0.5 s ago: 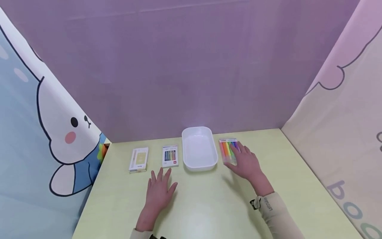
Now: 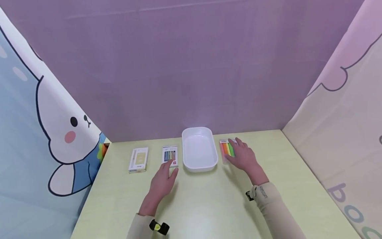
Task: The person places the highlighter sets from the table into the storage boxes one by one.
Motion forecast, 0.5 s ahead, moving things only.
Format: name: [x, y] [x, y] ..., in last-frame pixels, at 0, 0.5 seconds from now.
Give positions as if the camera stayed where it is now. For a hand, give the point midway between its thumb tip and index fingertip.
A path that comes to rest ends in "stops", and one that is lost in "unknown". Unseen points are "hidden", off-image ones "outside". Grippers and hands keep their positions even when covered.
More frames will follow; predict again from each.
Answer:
left hand: [174, 164] [178, 152]

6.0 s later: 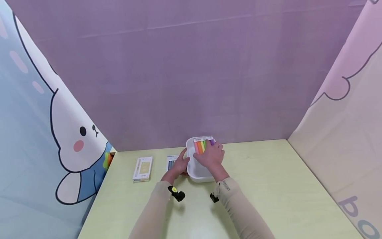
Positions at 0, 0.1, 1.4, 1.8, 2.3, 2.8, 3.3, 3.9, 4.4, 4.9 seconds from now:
clear pack of rainbow highlighters: [205, 147] [204, 148] [202, 160] stops
left hand: [186, 152] [186, 152] [186, 152] [186, 152] [186, 152] [187, 152] [186, 153] [180, 159] [172, 165] [175, 166]
right hand: [200, 147] [199, 147] [216, 151] [219, 153] [216, 156] stops

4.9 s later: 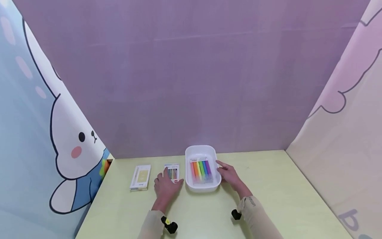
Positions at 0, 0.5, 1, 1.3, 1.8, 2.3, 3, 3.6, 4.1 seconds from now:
white box with multicolor pen picture: [172, 174] [171, 174] [171, 175] [170, 172] [171, 168] [176, 165] [185, 162] [194, 162] [199, 162]
left hand: [173, 175] [172, 180] [172, 179] [171, 175] [172, 173] [178, 169] [187, 166] [195, 166] [201, 166]

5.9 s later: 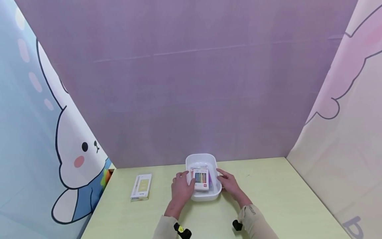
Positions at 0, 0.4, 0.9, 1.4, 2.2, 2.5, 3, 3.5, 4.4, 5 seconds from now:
white box with yellow panel: [141, 187] [141, 187] [141, 187] [141, 187] [141, 187] [141, 187] [141, 187] [142, 186] [143, 184] [151, 180]
left hand: [189, 175] [183, 175] [177, 179] [170, 185] [157, 181] [152, 182] [147, 185] [146, 186] [142, 185] [149, 181]

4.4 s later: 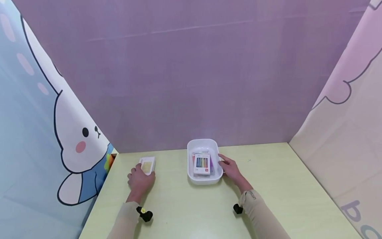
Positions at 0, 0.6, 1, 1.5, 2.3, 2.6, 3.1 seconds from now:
white box with yellow panel: [146, 169] [152, 165] [158, 162] [166, 160] [180, 157] [184, 156] [189, 155]
left hand: [145, 169] [152, 165] [158, 163] [166, 160] [179, 158] [183, 156] [188, 155]

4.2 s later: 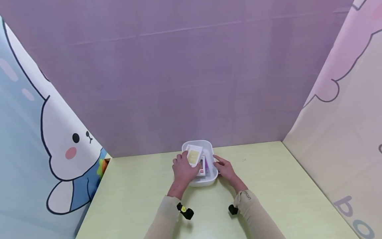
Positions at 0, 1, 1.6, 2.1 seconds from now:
white box with yellow panel: [192, 157] [197, 158] [201, 167] [200, 167]
left hand: [192, 158] [197, 158] [192, 161] [183, 163]

